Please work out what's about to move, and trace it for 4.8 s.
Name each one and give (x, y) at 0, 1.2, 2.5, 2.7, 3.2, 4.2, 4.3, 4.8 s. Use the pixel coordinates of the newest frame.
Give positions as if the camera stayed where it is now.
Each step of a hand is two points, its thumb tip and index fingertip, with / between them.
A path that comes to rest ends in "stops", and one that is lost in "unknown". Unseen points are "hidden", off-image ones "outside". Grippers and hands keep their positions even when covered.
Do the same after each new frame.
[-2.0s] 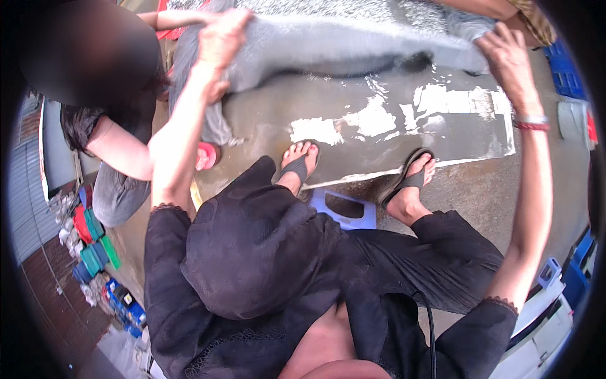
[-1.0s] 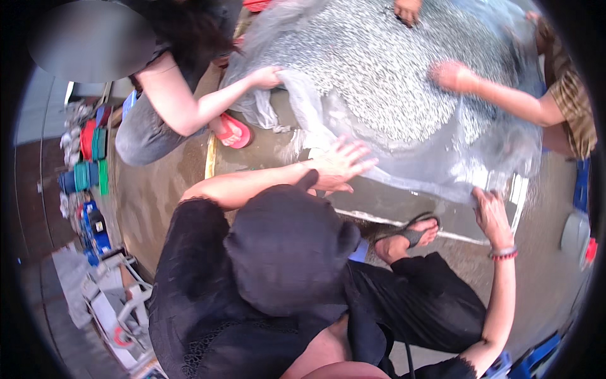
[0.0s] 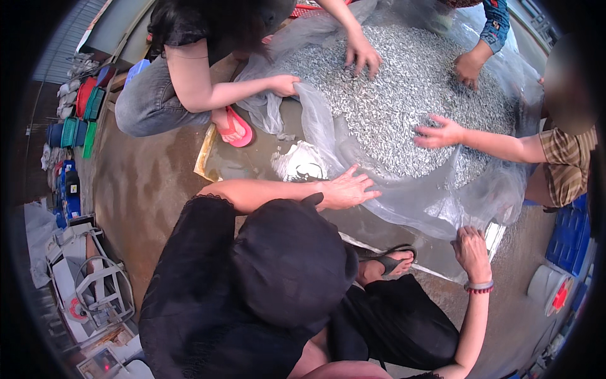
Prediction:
gray mesh net holding small metal parts: (402, 118) (400, 114) (393, 113) (390, 123) (388, 117) (386, 117) (387, 118) (393, 112)
left hand: (358, 197)/(379, 193) (365, 203)/(384, 195) (351, 203)/(372, 198) (352, 199)/(379, 196) (357, 198)/(383, 198) (341, 201)/(346, 196) (337, 202)/(343, 195) (355, 193)/(348, 183)
right hand: (455, 244)/(461, 239) (459, 261)/(457, 257) (455, 260)/(457, 257) (457, 262)/(458, 260) (459, 261)/(458, 261) (457, 253)/(457, 250) (459, 247)/(458, 244) (480, 214)/(483, 213)

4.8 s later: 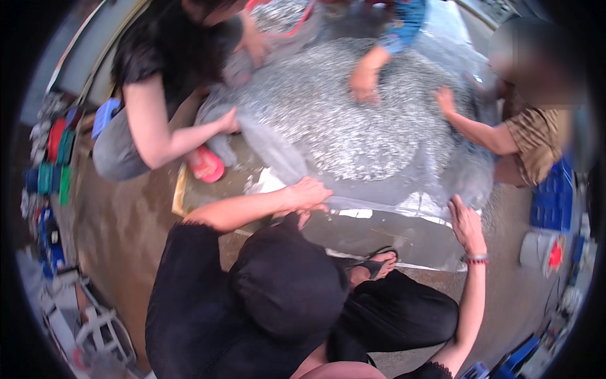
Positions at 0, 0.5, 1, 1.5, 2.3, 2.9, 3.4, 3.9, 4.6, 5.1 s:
gray mesh net holding small metal parts: (355, 128) (389, 115) (366, 122) stops
left hand: (330, 209)/(322, 200) (336, 154)/(349, 144) (331, 244)/(363, 222) (346, 289)/(364, 278) (389, 257)/(391, 252) (383, 253)/(387, 247) (450, 294)/(454, 270) (426, 233)/(426, 223) (435, 222)/(431, 215) (350, 242)/(360, 214)
right hand: (452, 206)/(455, 205) (439, 221)/(448, 209) (502, 296)/(497, 298) (469, 328)/(480, 318) (466, 316)/(453, 296) (452, 320)/(457, 297) (474, 335)/(480, 320) (466, 349)/(474, 337) outside/(442, 377) (420, 351)/(425, 348)

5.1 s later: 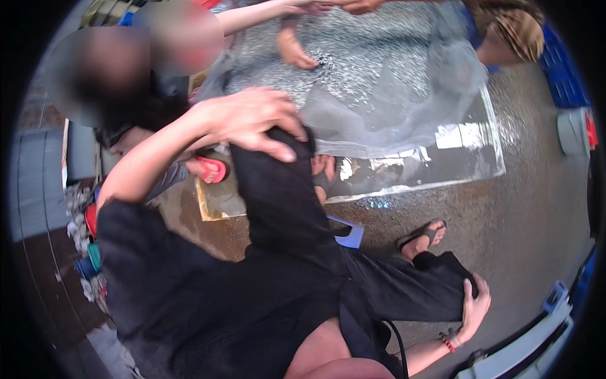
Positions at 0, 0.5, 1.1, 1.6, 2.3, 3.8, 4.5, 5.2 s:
blue plastic stool: (345, 232) (345, 232) (321, 253) (392, 236) (553, 250) (104, 326) (77, 234) (127, 178)
left hand: (290, 160)/(303, 134) (276, 121)/(294, 101) (294, 116)/(313, 111) (315, 229)/(324, 203) outside (97, 337)/(95, 336) (62, 249)/(65, 247) (106, 203)/(107, 198)
right hand: (472, 282)/(478, 277) (399, 258)/(409, 242) (312, 263)/(313, 244) (363, 273)/(370, 257) (539, 286)/(545, 259) (91, 281)/(93, 272) (76, 193)/(80, 185) (106, 303)/(117, 314)

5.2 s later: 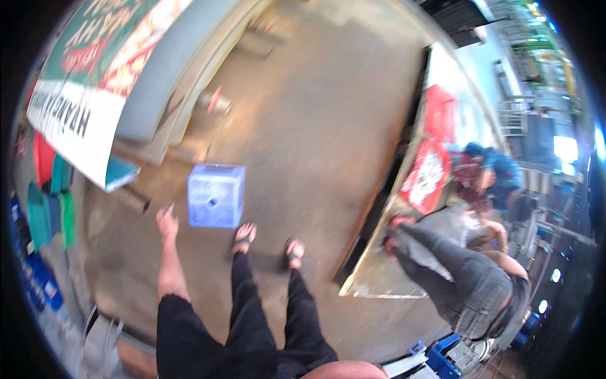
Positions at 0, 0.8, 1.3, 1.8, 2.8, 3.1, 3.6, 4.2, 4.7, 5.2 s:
left hand: (181, 215)/(177, 202) (229, 250)/(227, 232) (319, 304)/(314, 297) (377, 358)/(378, 353) (383, 372)/(380, 373) (387, 364)/(387, 360) (400, 367)/(403, 364) (409, 359)/(408, 359) (426, 377)/(428, 377) (422, 361)/(421, 362)
right hand: (363, 362)/(362, 364) outside outside outside outside outside outside outside outside outside

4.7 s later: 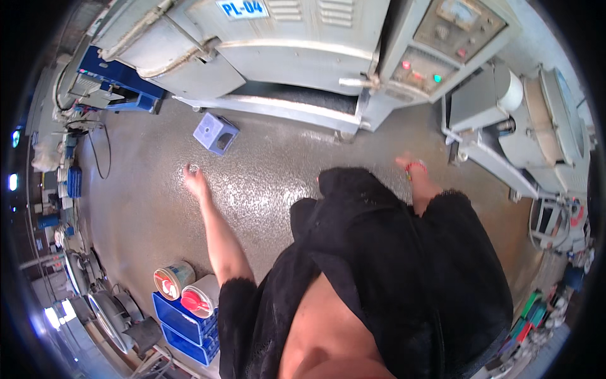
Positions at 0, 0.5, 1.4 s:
left hand: (199, 176)/(188, 170) (247, 227)/(245, 219) (168, 252)/(160, 246)
right hand: (389, 154)/(392, 156) (376, 194)/(380, 194) (306, 221)/(309, 222)

